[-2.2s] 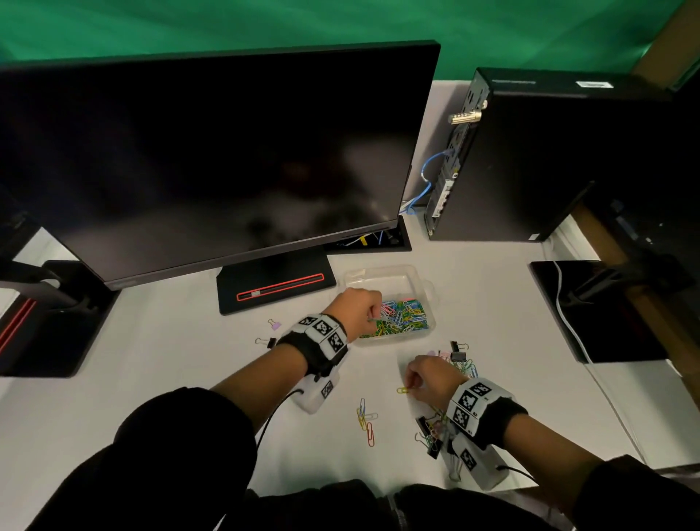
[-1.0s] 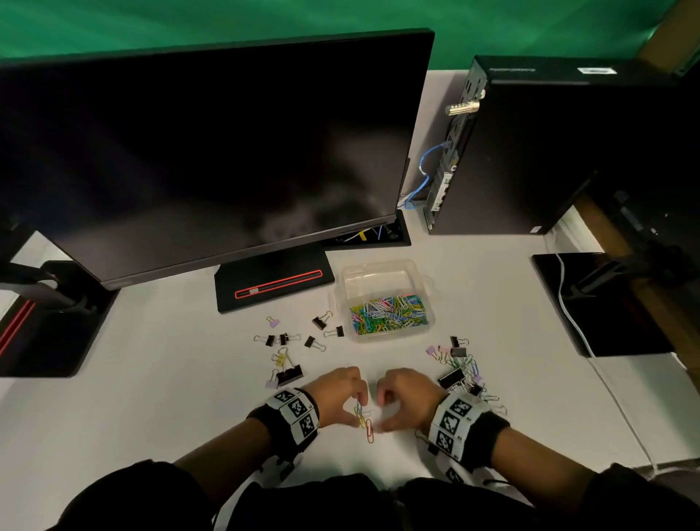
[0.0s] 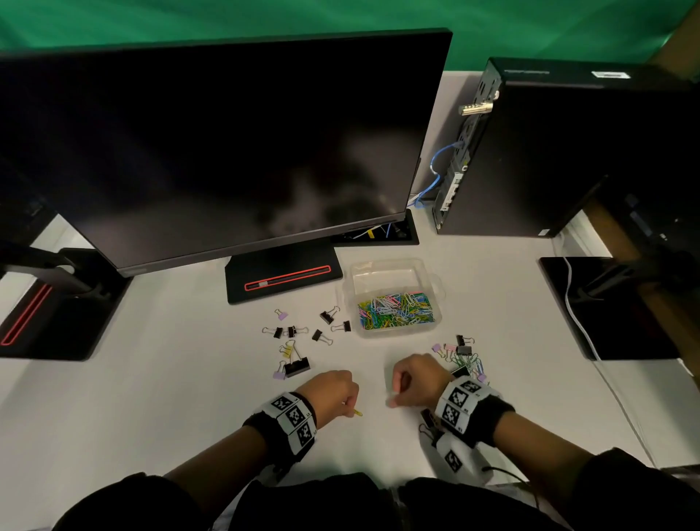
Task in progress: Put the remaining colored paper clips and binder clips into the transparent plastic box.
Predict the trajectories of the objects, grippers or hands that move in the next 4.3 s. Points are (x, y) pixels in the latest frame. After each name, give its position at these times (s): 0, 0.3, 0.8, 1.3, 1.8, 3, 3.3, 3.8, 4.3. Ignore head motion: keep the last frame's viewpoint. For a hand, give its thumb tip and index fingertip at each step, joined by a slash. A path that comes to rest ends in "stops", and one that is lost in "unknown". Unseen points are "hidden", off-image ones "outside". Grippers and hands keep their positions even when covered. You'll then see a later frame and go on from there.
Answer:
yellow paper clip: (358, 413) (357, 408) (346, 388) (350, 386) (341, 385) hidden hidden hidden hidden
medium black binder clip: (426, 417) (426, 417) (426, 417) (426, 417) (426, 417) (426, 417) (426, 417) (426, 417) (404, 404)
large black binder clip: hidden hidden hidden (447, 395) (451, 397) (454, 366) stops
medium black binder clip: hidden hidden hidden hidden hidden hidden (489, 403) (479, 400) (505, 384)
left hand: (354, 406)/(350, 400) (348, 400)/(347, 396) (340, 380)/(338, 377) (325, 376)/(336, 375) (322, 396)/(324, 387) (374, 312)/(383, 313) (400, 326)/(408, 316) (421, 418)/(429, 404) (396, 400)/(401, 392)
right hand: (388, 405)/(399, 393) (410, 304)/(415, 304) (445, 365)/(437, 367) (452, 411)/(429, 392) (451, 406)/(439, 404) (475, 354)/(464, 350) (481, 419)/(472, 410) (478, 411)/(470, 400) (499, 392)/(498, 383)

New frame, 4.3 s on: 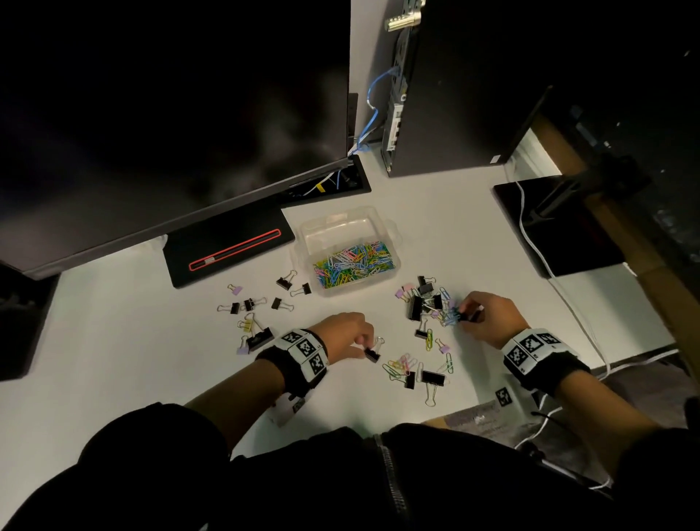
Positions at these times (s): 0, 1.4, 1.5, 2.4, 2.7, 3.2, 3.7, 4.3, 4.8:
large black binder clip: (432, 379) (432, 379) (432, 379) (432, 379) (432, 379) (432, 379) (432, 379) (438, 371) (439, 321)
medium black binder clip: (372, 355) hidden hidden hidden (355, 351) stops
small black binder clip: (421, 334) (421, 334) (421, 334) (421, 334) (421, 334) (421, 334) (421, 334) (399, 334) hidden
medium black binder clip: (468, 316) (493, 308) stops
left hand: (365, 352)/(370, 343) (397, 361)/(401, 355) (395, 360)/(396, 353) (392, 335)/(392, 332) (373, 286)/(373, 289) (337, 279)/(358, 262) (374, 294)/(387, 278) (400, 335)/(405, 331) (423, 340)/(420, 330)
right hand: (463, 325)/(462, 316) (442, 373)/(435, 363) (440, 372)/(436, 364) (443, 361)/(447, 360) (446, 357)/(436, 351) (407, 290)/(402, 284) (427, 291)/(419, 286) (442, 378)/(434, 364) (442, 336)/(437, 316)

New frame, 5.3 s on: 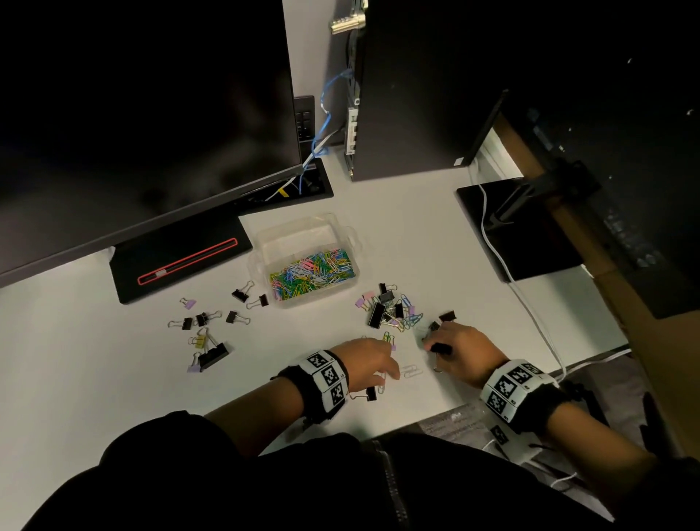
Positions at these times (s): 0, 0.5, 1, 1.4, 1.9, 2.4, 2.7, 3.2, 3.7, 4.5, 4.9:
large black binder clip: (376, 315) (376, 315) (376, 315) (376, 315) (376, 315) (376, 315) (376, 315) (376, 315) (376, 315) (371, 312) (387, 300)
left hand: (383, 377)/(395, 372) (354, 365)/(361, 369) (369, 334)/(377, 329) (393, 339)/(381, 329) (380, 336)/(380, 327) (372, 337)/(372, 329) (342, 319)/(348, 309) (293, 278)/(307, 269) (303, 289)/(299, 273) (364, 312)/(373, 297) (378, 322)/(382, 294)
right hand: (439, 359)/(424, 351) (412, 383)/(409, 364) (411, 372)/(413, 370) (418, 332)/(416, 333) (423, 323)/(414, 322) (419, 322)/(415, 320) (416, 314)/(412, 318) (344, 269)/(344, 266) (375, 266)/(359, 262) (418, 313)/(407, 296) (409, 314)/(404, 312)

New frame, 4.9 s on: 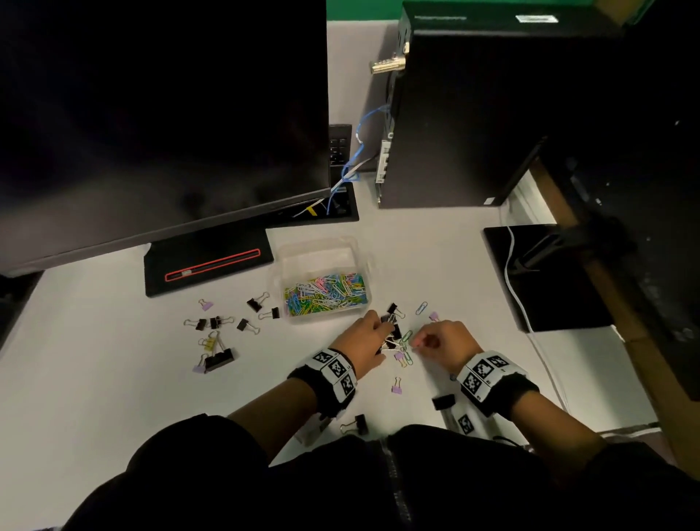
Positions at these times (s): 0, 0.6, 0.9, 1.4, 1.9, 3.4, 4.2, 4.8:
large black binder clip: (392, 333) (325, 346) (334, 324) stops
medium black binder clip: hidden hidden hidden hidden (386, 318) (386, 319) (399, 321) (451, 309)
left hand: (383, 353)/(391, 324) (321, 354)/(328, 328) (370, 352)/(378, 331) (383, 347)/(392, 331) (347, 340)/(361, 332) (345, 347)/(347, 333) (376, 344)/(374, 341) (347, 356)/(360, 352)
right hand: (416, 349)/(411, 347) (405, 356)/(401, 326) (406, 363)/(401, 341) (410, 355)/(407, 354) (413, 352)/(407, 353) (399, 340)/(389, 319) (397, 330)/(397, 319) (457, 311)/(447, 302)

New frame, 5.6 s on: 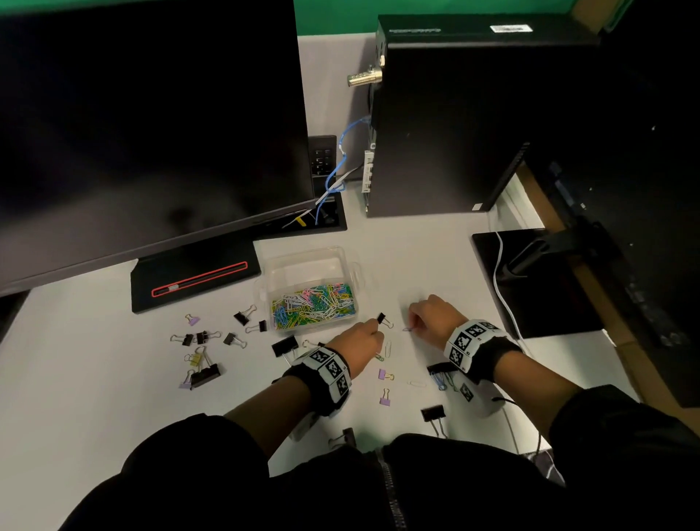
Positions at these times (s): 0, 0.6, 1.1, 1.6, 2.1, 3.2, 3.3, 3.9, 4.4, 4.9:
left hand: (361, 344)/(373, 342) (373, 349)/(384, 351) (357, 342)/(360, 337) (299, 303)/(313, 289) (391, 351)/(401, 348) (413, 358)/(422, 359) (421, 368)/(420, 360) (413, 356)/(413, 338) (414, 351)/(427, 347) (408, 352)/(402, 344)
right hand: (417, 327)/(412, 328) (422, 381)/(415, 381) (412, 369)/(406, 367) (342, 292)/(338, 294) (441, 369)/(430, 352) (456, 366)/(449, 355) (460, 368)/(454, 355) (430, 379)/(434, 374) (442, 384)/(446, 382) (473, 354)/(479, 357)

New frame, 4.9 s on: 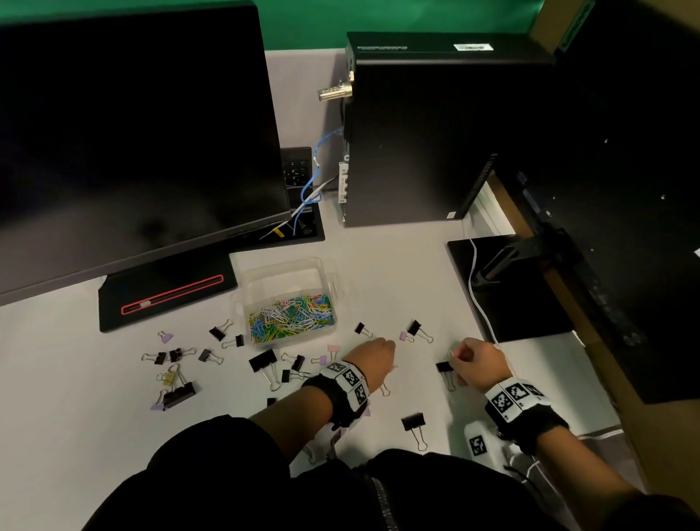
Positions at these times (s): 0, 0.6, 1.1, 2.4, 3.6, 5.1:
large black binder clip: (412, 422) (412, 422) (412, 422) (413, 421) (345, 380) hidden
large black binder clip: (178, 395) (178, 395) (187, 389) hidden (252, 410) (254, 412)
left hand: (388, 361)/(382, 353) (289, 311)/(293, 308) (197, 384)/(177, 354) (307, 380)/(313, 362) (240, 299)/(252, 290) (263, 413)/(254, 390)
right hand: (451, 360)/(456, 363) (339, 312)/(336, 310) (394, 325)/(390, 305) (412, 434)/(410, 405) (349, 350)/(346, 323) (291, 384)/(284, 367)

